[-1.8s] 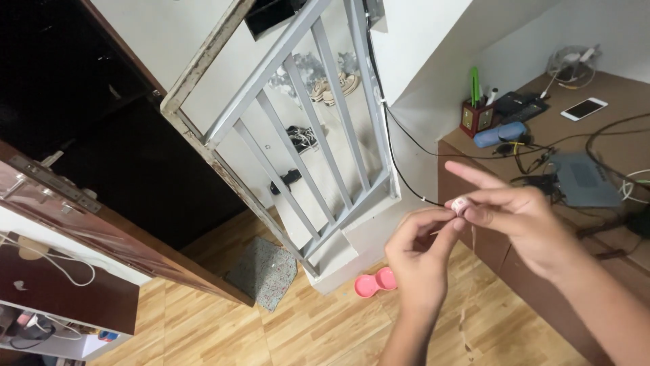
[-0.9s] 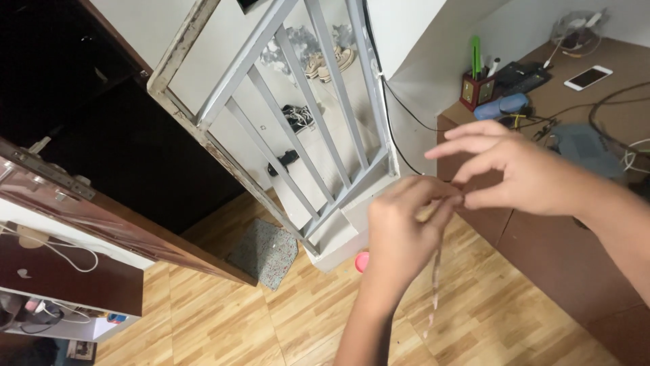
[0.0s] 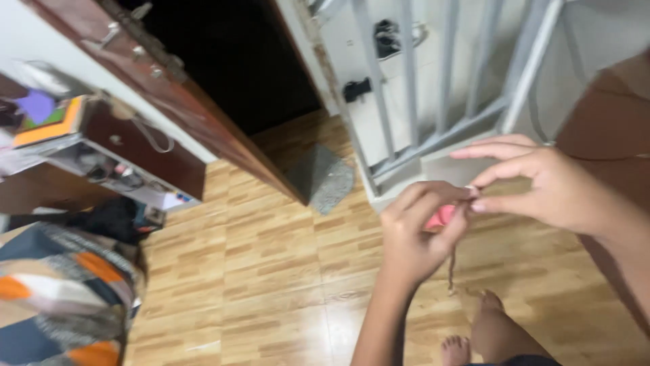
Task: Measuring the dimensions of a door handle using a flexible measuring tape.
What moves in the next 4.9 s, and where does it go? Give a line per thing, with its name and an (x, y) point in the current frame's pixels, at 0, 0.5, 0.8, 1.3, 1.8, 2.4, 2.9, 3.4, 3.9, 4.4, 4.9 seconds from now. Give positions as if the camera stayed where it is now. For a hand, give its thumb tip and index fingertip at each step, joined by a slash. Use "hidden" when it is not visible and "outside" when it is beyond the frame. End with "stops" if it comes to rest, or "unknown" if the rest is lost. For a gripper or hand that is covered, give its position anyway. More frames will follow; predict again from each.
pink flexible measuring tape: (469, 195) (436, 130) (426, 86) (380, 110) (243, 102) (189, 86) (172, 59) (169, 69) (164, 58) (169, 64) (166, 66)
left hand: (466, 207)/(465, 193) (430, 131)/(429, 122) (426, 94)/(422, 90) (383, 109)/(378, 99) (240, 112)/(235, 106) (180, 87)/(179, 82) (163, 61)/(160, 52) (157, 65)/(160, 61) (156, 65)/(153, 55) (157, 59)/(158, 53) (156, 66)/(153, 60)
right hand: (484, 213)/(474, 200) (449, 143)/(442, 133) (436, 96)/(423, 94) (385, 116)/(378, 108) (251, 111)/(247, 107) (199, 93)/(200, 89) (182, 67)/(181, 60) (174, 76)/(178, 67) (169, 64)/(173, 63) (176, 74)/(181, 71) (172, 75)/(176, 71)

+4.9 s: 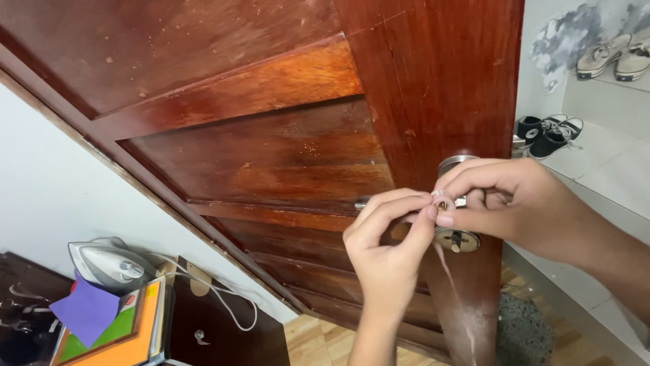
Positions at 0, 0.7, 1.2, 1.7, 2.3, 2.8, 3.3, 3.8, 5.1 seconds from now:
pink flexible measuring tape: (442, 201) (431, 195) (435, 193) (428, 192) (451, 209) (454, 199) (453, 195) (464, 209) (451, 195)
left hand: (432, 208)/(428, 196) (424, 205)/(419, 193) (431, 200)/(424, 184) (419, 207)/(413, 195) (445, 212)/(450, 196) (450, 219)/(441, 208) (444, 198)/(443, 191) (456, 226)/(447, 214) (442, 206)/(436, 193)
right hand: (443, 217)/(436, 207) (434, 214)/(425, 207) (439, 200)/(430, 199) (439, 206)/(431, 197) (447, 216)/(444, 201) (459, 220)/(447, 202) (446, 213)/(447, 201) (470, 228)/(459, 213) (460, 206)/(448, 192)

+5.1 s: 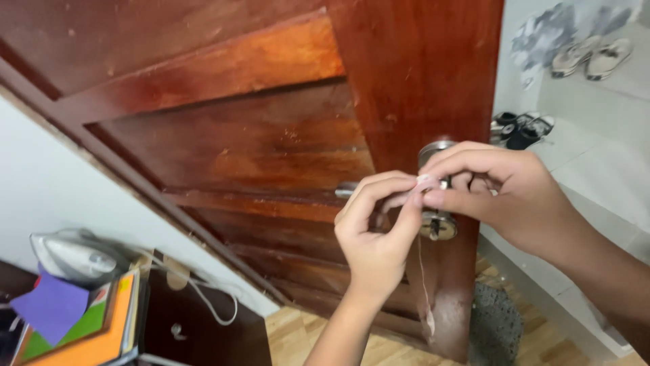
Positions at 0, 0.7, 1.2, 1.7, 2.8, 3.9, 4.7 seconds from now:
pink flexible measuring tape: (427, 184) (435, 193) (433, 199) (430, 169) (426, 189) (429, 197) (456, 183)
left hand: (418, 195)/(412, 182) (434, 199)/(435, 177) (432, 210)/(428, 187) (420, 183)/(413, 167) (418, 208)/(407, 191) (426, 216)/(401, 187) (444, 200)/(438, 177)
right hand: (435, 194)/(425, 181) (439, 201)/(443, 194) (441, 207)/(428, 195) (443, 181)/(428, 175) (441, 204)/(426, 190) (446, 220)/(430, 203) (467, 196)/(451, 182)

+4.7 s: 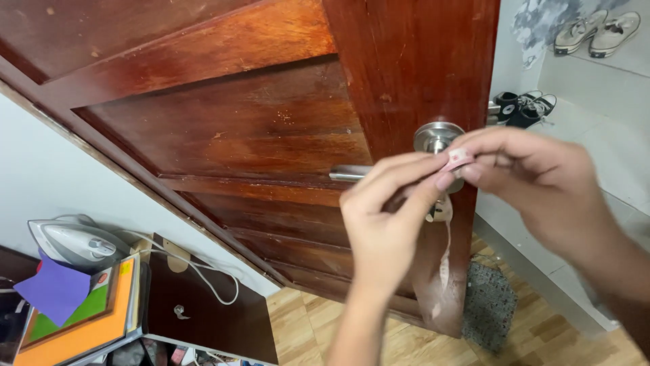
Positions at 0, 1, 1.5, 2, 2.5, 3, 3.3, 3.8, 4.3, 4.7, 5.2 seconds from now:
pink flexible measuring tape: (458, 161) (432, 172) (427, 184) (437, 163) (445, 170) (446, 197) (447, 168) (447, 186) (444, 181) (438, 205) (443, 169)
left hand: (445, 179)/(439, 155) (424, 175)/(430, 158) (417, 193)/(407, 174) (439, 174)/(436, 145) (440, 171)/(448, 157) (442, 208)/(432, 184) (440, 180)/(443, 153) (438, 198)/(433, 176) (435, 202)/(425, 161) (439, 212)/(445, 192) (437, 178)/(432, 151)
right hand: (469, 175)/(452, 161) (446, 171)/(432, 160) (443, 201)/(432, 190) (464, 180)/(453, 166) (457, 186)/(448, 177) (463, 219)/(449, 201) (460, 187)/(450, 175) (460, 202)/(449, 188) (462, 198)/(446, 181) (456, 219)/(438, 199) (456, 187)/(440, 177)

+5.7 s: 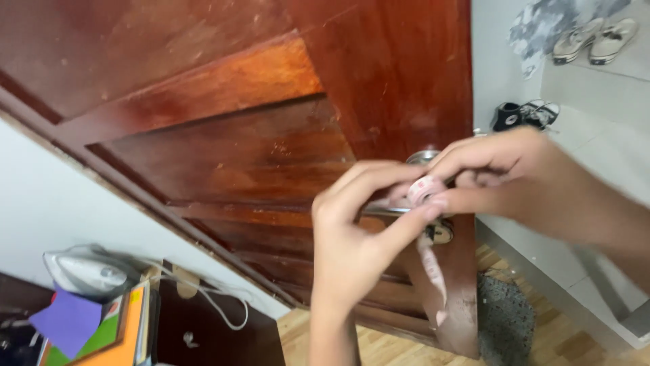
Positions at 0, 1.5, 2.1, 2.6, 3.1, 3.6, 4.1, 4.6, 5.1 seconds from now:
pink flexible measuring tape: (427, 192) (425, 201) (420, 186) (406, 201) (406, 183) (408, 193) (414, 181) (411, 196) (410, 198)
left hand: (434, 207)/(417, 168) (417, 212)/(381, 148) (437, 195)/(371, 95) (406, 210)/(367, 122) (422, 194)/(358, 100) (403, 204)/(357, 117) (398, 192)/(340, 109) (405, 202)/(359, 130) (403, 205)/(352, 124)
right hand: (443, 209)/(431, 197) (443, 213)/(424, 196) (439, 215)/(420, 194) (423, 208)/(409, 195) (429, 207)/(413, 191) (415, 202)/(414, 195) (430, 203)/(417, 185) (424, 204)/(421, 196) (422, 204)/(418, 193)

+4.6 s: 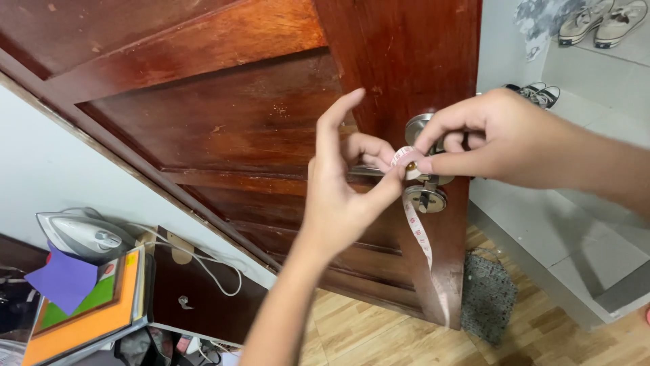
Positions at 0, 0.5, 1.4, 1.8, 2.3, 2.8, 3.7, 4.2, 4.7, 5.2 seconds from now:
pink flexible measuring tape: (408, 163) (406, 164) (405, 154) (394, 140) (392, 155) (403, 167) (409, 161) (397, 165) (405, 147) (395, 144)
left hand: (402, 167)/(359, 91) (400, 171)/(353, 84) (404, 157)/(350, 41) (384, 163)/(327, 132) (384, 155)/(352, 80) (395, 167)/(338, 120) (409, 171)/(330, 117) (388, 176)/(307, 121) (395, 174)/(321, 102) (388, 165)/(323, 113)
right hand: (420, 171)/(417, 165) (418, 171)/(415, 161) (420, 164)/(410, 156) (414, 158)/(402, 141) (393, 160)/(389, 154) (424, 184)/(413, 170) (423, 168)/(410, 157) (417, 178)/(405, 163) (405, 167)/(390, 155) (394, 151)/(394, 147)

